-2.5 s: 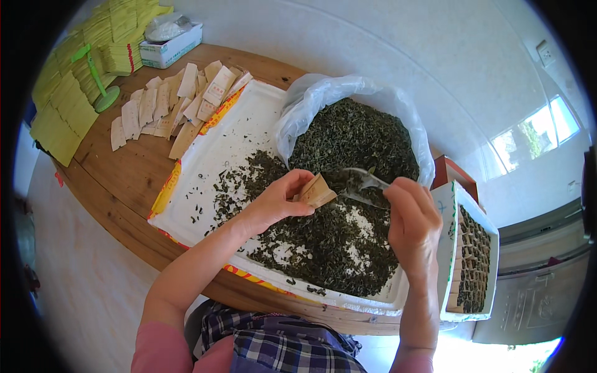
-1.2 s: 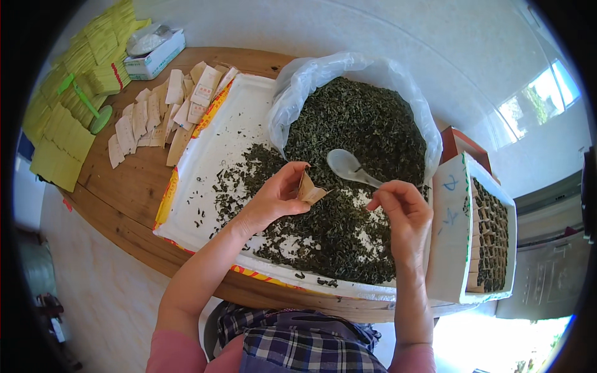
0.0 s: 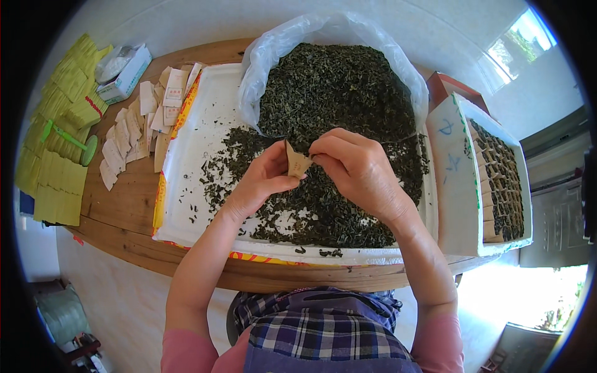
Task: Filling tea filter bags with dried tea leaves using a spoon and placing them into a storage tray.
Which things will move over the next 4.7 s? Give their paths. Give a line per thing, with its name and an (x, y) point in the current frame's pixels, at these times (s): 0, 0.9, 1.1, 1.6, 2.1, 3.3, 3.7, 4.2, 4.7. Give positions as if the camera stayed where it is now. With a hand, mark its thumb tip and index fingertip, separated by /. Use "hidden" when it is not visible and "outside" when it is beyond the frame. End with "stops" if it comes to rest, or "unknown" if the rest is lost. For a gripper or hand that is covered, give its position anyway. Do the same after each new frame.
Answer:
brown paper tea pouch: (297, 163) (304, 155) (300, 151) (416, 143) (505, 232) (481, 238) (483, 236) hidden hidden
left hand: (296, 182)/(300, 145) (308, 177)/(296, 142) (301, 174)/(285, 140) (288, 182)/(281, 142) (261, 168)/(263, 145) (252, 162)/(254, 142) (252, 164)/(255, 149) (257, 152)/(254, 140) (162, 144)/(152, 139)
right hand: (323, 158)/(317, 151) (327, 156)/(327, 148) (306, 153)/(313, 151) (441, 160)/(444, 153) (514, 241)/(517, 242) (494, 241)/(494, 238) (503, 226)/(503, 224) (378, 194)/(378, 189) (374, 189)/(374, 187)

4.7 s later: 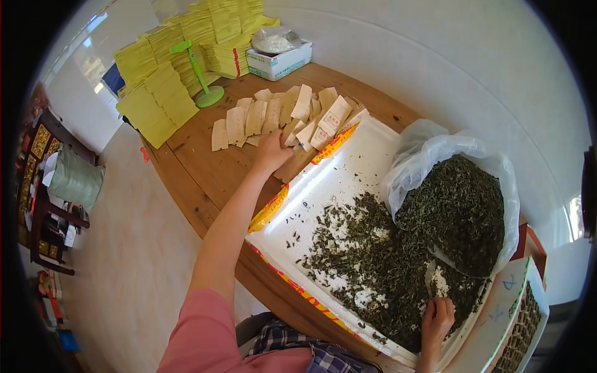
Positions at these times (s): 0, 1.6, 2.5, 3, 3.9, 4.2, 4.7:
clear plastic spoon: (431, 280) (429, 289) (439, 234) (426, 250) (438, 232) (437, 233) (421, 246)
brown paper tea pouch: (284, 139) (392, 273) (393, 231) (392, 240) (391, 234) (389, 232) (391, 237)
left hand: (290, 151)/(283, 138) (383, 296)/(397, 257) (385, 252)/(391, 217) (384, 257)/(396, 225) (385, 251)/(390, 222) (383, 248)/(388, 219) (384, 254)/(392, 223)
right hand: (433, 303)/(434, 302) (433, 295)/(436, 292) (447, 236)/(449, 237) (433, 260)/(432, 256) (444, 234)/(445, 232) (449, 236)/(450, 234) (437, 258)/(433, 252)

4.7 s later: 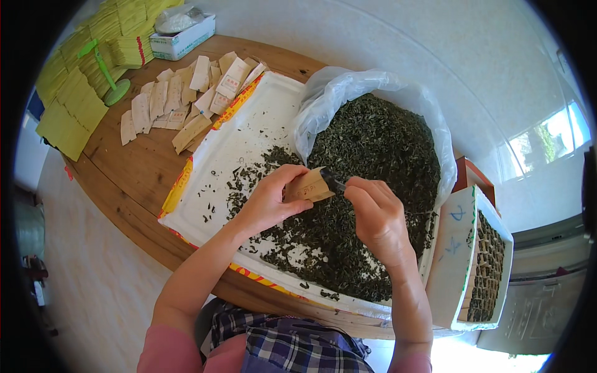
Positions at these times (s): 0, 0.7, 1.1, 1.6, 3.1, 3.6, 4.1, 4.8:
clear plastic spoon: (338, 185) (384, 186) (359, 186) (347, 179) (358, 191) (345, 193) (343, 176) (367, 181)
left hand: (308, 206)/(307, 172) (305, 199)/(304, 167) (303, 198)/(300, 167) (309, 205)/(307, 170) (303, 199)/(295, 161) (303, 196)/(298, 163) (308, 203)/(305, 169) (307, 202)/(303, 164)
right hand: (363, 196)/(356, 191) (400, 191)/(399, 188) (374, 185)/(374, 183) (374, 189)/(373, 186) (376, 198)/(376, 196) (364, 200)/(364, 198) (378, 202)/(373, 198) (392, 210)/(391, 205)

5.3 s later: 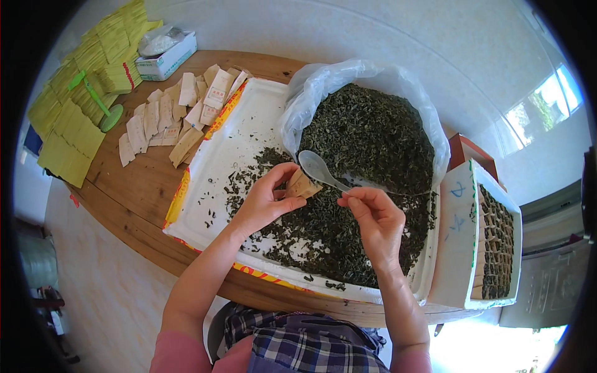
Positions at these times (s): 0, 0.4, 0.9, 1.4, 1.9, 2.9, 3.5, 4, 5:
clear plastic spoon: (322, 173) (327, 181) (361, 202) stops
brown paper tea pouch: (302, 185) (299, 187) (298, 190) (302, 206) (431, 197) (468, 187) (466, 187) (468, 191) hidden
left hand: (304, 203)/(299, 169) (302, 204)/(296, 170) (293, 198)/(304, 174) (291, 210)/(297, 188) (289, 205)/(299, 175) (286, 209)/(295, 185) (290, 214)/(300, 192) (291, 226)/(301, 196) (196, 135)/(193, 124)
right hand: (355, 199)/(352, 192) (359, 208)/(356, 202) (373, 213)/(373, 203) (325, 207)/(326, 199) (448, 208)/(454, 200) (468, 188)/(469, 190) (468, 192)/(468, 191) (472, 192)/(474, 193) (381, 227)/(381, 225)

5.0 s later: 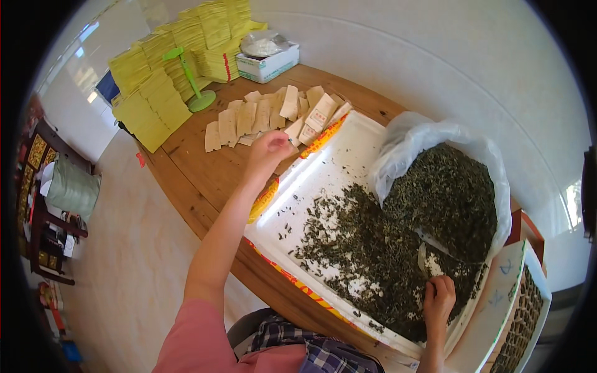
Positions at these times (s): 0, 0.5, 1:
brown paper tea pouch: (294, 130) (286, 130) (346, 208)
left hand: (295, 150)/(293, 138) (270, 139)/(268, 137) (342, 221)/(349, 193)

